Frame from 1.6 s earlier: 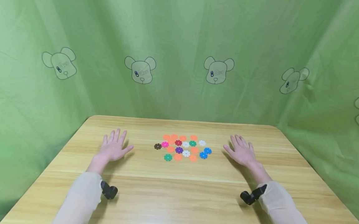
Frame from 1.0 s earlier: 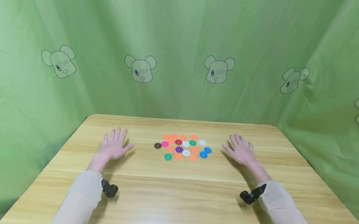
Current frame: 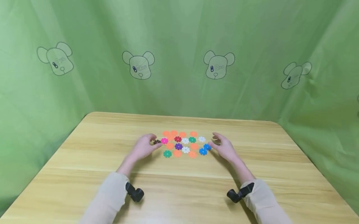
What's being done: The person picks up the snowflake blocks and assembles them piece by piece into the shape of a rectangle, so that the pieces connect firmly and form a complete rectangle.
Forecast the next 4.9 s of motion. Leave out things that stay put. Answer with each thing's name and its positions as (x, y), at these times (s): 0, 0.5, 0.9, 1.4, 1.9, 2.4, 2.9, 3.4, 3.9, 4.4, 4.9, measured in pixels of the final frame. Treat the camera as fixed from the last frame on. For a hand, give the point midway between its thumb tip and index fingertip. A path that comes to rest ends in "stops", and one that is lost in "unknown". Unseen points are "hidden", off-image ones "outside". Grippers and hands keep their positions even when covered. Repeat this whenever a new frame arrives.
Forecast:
green snowflake block: (167, 154) (167, 154) (167, 153) (166, 152) (167, 150) (170, 150) stops
blue snowflake block: (207, 147) (207, 147) (208, 147) (211, 147) (193, 150) (181, 151) (180, 150) (180, 150) (179, 151) stops
left hand: (168, 140) (177, 151) (177, 154) (177, 152) (176, 148) (180, 148) (182, 148) stops
right hand: (220, 137) (216, 144) (216, 145) (217, 146) (201, 148) (190, 151) (189, 150) (190, 151) (189, 153) (189, 153) (206, 146)

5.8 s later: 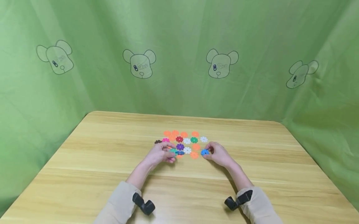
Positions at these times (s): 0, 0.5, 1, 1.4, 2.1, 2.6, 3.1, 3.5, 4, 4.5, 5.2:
green snowflake block: (174, 152) (174, 152) (175, 153) (176, 152) (177, 153) (177, 153) (175, 154) (174, 154) (167, 151) stops
blue snowflake block: (180, 152) (180, 152) (181, 153) (181, 152) (182, 153) (182, 154) (181, 155) (179, 155) (173, 150) stops
blue snowflake block: (205, 152) (201, 152) (192, 152) (190, 153) (189, 154) (189, 155) (187, 156) (186, 156) (180, 151) stops
left hand: (184, 151) (184, 150) (185, 150) (185, 150) (187, 151) (189, 152) (194, 155) (193, 155) (187, 150) stops
right hand: (213, 152) (209, 152) (200, 152) (198, 151) (197, 153) (196, 152) (197, 154) (196, 154) (206, 148) (202, 154) (202, 154)

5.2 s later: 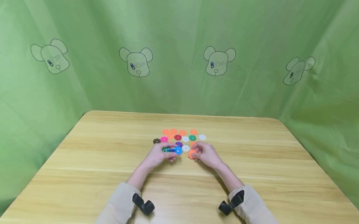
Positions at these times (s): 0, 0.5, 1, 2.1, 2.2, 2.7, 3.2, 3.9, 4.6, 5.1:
orange snowflake block: (192, 154) (187, 151) stops
orange snowflake block: (193, 144) (193, 144) (193, 144) (193, 144) (193, 144) (193, 144) (194, 144) (199, 147) (195, 152) (193, 152)
right hand: (200, 152) (196, 151) (194, 150) (193, 151) (195, 150) (206, 143) (202, 143) (206, 147) (204, 151) (201, 149)

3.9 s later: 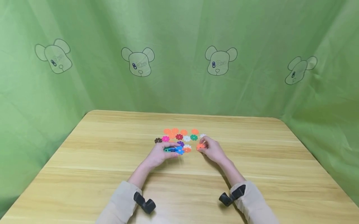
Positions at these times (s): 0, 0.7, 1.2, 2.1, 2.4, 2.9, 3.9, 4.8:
blue snowflake block: (180, 150) (180, 151) (179, 150) (179, 150) (180, 151) (177, 154) stops
orange snowflake block: (200, 147) (197, 151) (195, 151) (194, 150) (193, 151) (191, 152) stops
left hand: (189, 149) (188, 150) (187, 150) (188, 150) (188, 150) (189, 153) (191, 157) (191, 153)
right hand: (208, 146) (205, 150) (203, 149) (202, 148) (201, 149) (200, 150) (198, 152) (197, 151)

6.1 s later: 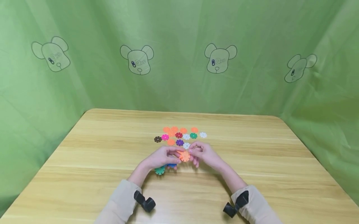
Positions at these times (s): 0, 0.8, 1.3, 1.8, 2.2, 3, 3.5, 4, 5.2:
orange snowflake block: (185, 156) (183, 158) (183, 160) (184, 164) (182, 163) (182, 162) stops
white snowflake block: (187, 146) (187, 146) (191, 149) (193, 155) (194, 159) (191, 161) (191, 160) stops
right hand: (197, 150) (195, 144) (199, 148) (202, 153) (203, 158) (201, 160) (199, 160) stops

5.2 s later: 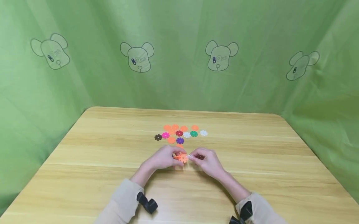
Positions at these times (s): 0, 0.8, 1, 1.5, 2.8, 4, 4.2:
white snowflake block: (204, 133) (204, 133) (204, 133) (204, 133) (208, 140) (193, 153) (194, 153)
right hand: (198, 157) (200, 157) (206, 149) (215, 129) (215, 138) (201, 151) (202, 150)

